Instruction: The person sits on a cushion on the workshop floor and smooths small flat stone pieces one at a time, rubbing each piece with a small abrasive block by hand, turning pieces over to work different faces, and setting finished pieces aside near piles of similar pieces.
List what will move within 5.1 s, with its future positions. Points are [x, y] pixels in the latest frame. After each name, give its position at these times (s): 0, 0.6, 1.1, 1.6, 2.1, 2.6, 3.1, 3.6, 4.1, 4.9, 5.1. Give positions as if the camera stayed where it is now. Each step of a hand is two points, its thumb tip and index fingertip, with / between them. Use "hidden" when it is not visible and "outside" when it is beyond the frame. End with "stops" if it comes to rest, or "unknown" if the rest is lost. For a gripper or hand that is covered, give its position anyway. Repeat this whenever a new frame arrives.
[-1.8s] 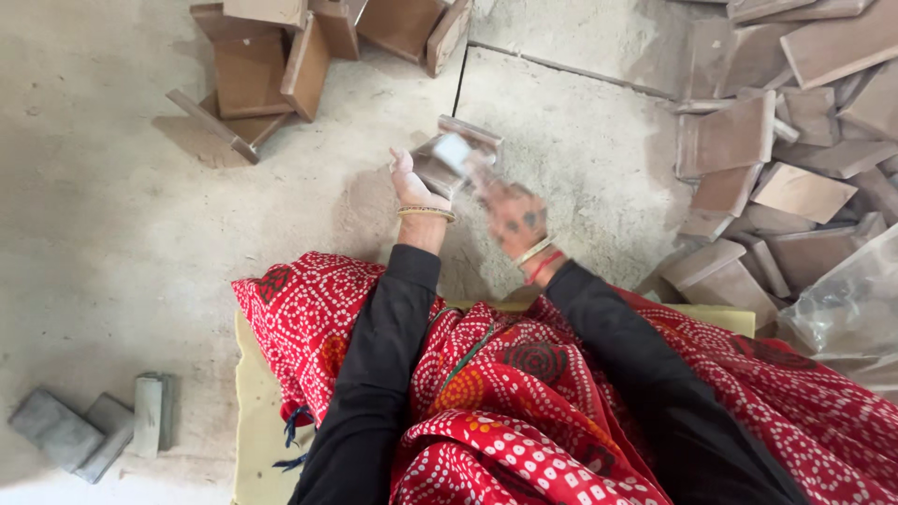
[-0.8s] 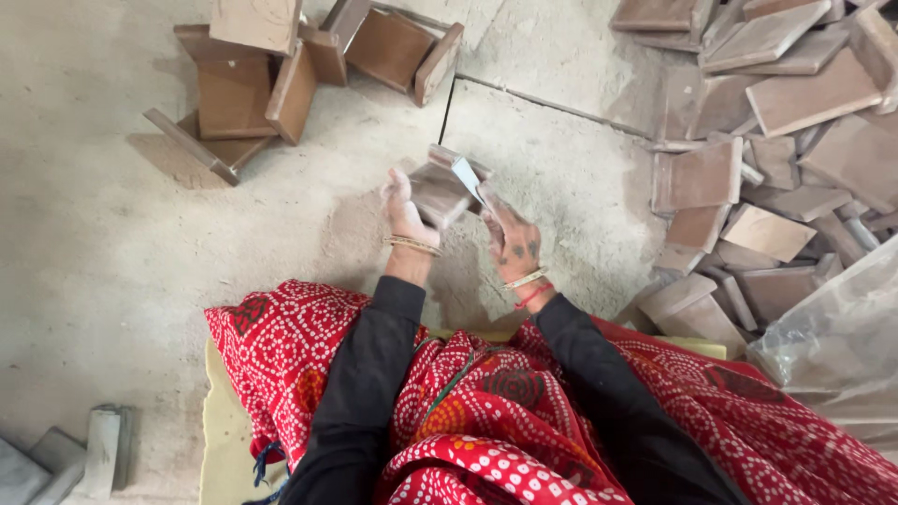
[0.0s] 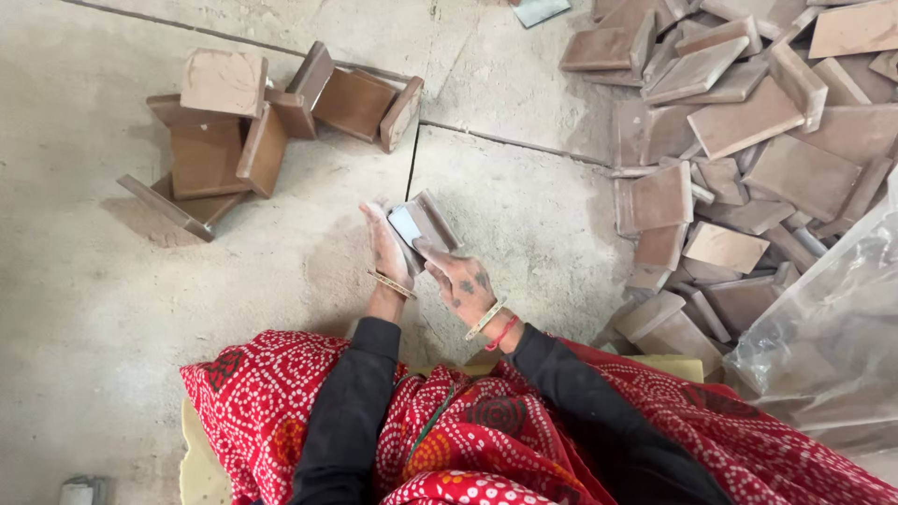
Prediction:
dusty brown T-shaped stone piece: [421, 231] [410, 233] [413, 241] [414, 243] [435, 229] [445, 239] [437, 241] [430, 235] [408, 241] stops
pale blue abrasive block: [407, 229] [396, 195] [405, 208] [395, 183] [490, 233] [467, 231] [465, 245] [466, 248] [457, 252] stops
left hand: [366, 211]/[384, 206] [359, 209]/[406, 199] [380, 203]/[402, 209] [394, 203]/[402, 210] [407, 191]/[403, 198] [436, 203]/[427, 208] [431, 209]/[421, 211] [410, 203]/[408, 201] [392, 211]/[371, 211] [401, 214]/[376, 216] [400, 212]/[375, 212]
right hand: [435, 256]/[420, 235] [429, 254]/[406, 221] [436, 242]/[417, 211] [427, 228]/[413, 201] [509, 250]/[507, 248] [470, 242]/[486, 244] [468, 264]/[477, 258] [465, 267]/[476, 252] [468, 259]/[481, 262] [470, 258]/[477, 255] [465, 243]/[470, 238]

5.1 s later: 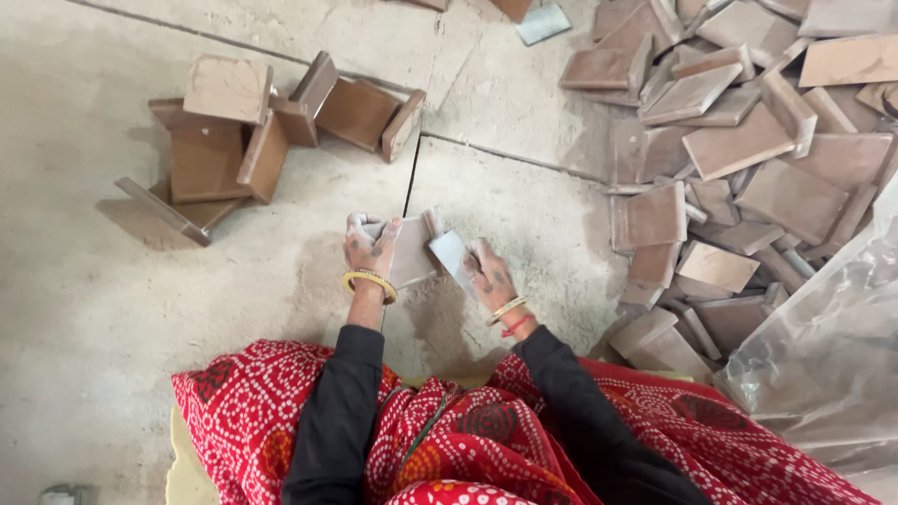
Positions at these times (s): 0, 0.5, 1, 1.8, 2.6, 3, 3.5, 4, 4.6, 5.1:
dusty brown T-shaped stone piece: [410, 250] [410, 250] [411, 254] [419, 233] [436, 251] [437, 247] [432, 242] [405, 273] [404, 277] [411, 271]
pale blue abrasive block: [453, 260] [416, 202] [434, 231] [485, 271] [463, 254] [450, 207] [504, 261] [449, 261] [433, 242] [441, 216]
left hand: [398, 221]/[373, 221] [402, 227]/[372, 225] [409, 231]/[380, 230] [409, 245]/[397, 228] [436, 272]/[427, 249] [435, 265]/[428, 245] [422, 263]/[437, 251] [389, 257]/[348, 243] [397, 266]/[360, 274] [403, 259]/[366, 258]
right hand: [461, 254]/[466, 249] [423, 202]/[433, 204] [445, 238]/[439, 215] [497, 273]/[499, 267] [464, 248]/[462, 244] [454, 224]/[446, 193] [509, 260]/[501, 269] [451, 256]/[461, 265] [439, 247]/[435, 231] [447, 222]/[449, 218]

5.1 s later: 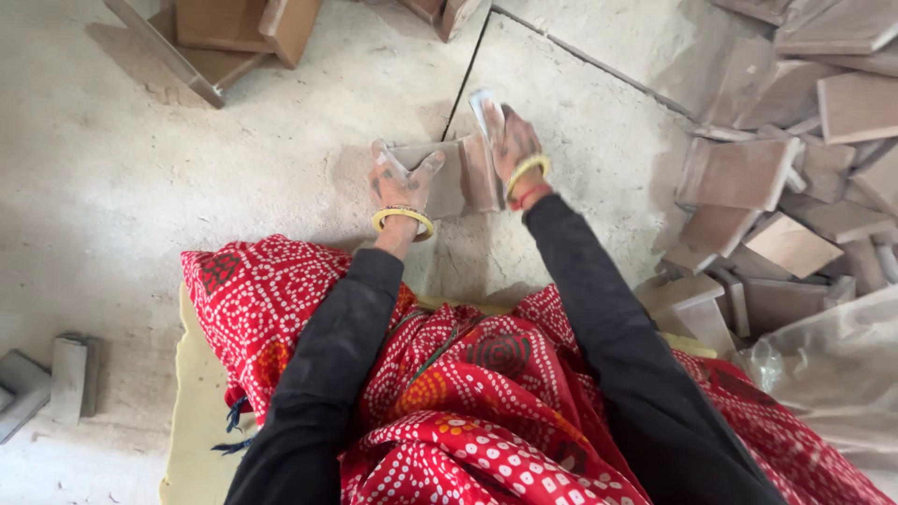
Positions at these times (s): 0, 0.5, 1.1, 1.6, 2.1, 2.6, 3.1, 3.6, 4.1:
dusty brown T-shaped stone piece: [446, 177] [496, 175] [518, 147] [303, 47] [28, 9] [5, 1] stops
pale blue abrasive block: [487, 116] [519, 196] [528, 187] [534, 180] [528, 187] [527, 183] [517, 181] [516, 177] [514, 188]
brown T-shaped stone piece: [185, 53] [185, 53] [185, 53] [185, 53] [185, 53] [191, 49] [184, 65] [367, 124] [446, 128]
left hand: [437, 160]/[396, 150] [495, 133]/[490, 134] [540, 154]/[510, 126] [312, 63]/[267, 49] [85, 28]/outside [192, 32]/[164, 32] [189, 64]/[128, 33] [329, 114]/[290, 78] [426, 120]/[382, 79]
right hand: [493, 126]/[495, 120] [522, 206]/[542, 195] [537, 156]/[539, 146] [530, 161]/[547, 173] [525, 171]/[542, 186] [523, 167]/[541, 181] [516, 166]/[532, 180] [511, 172]/[525, 185] [516, 175]/[519, 188]

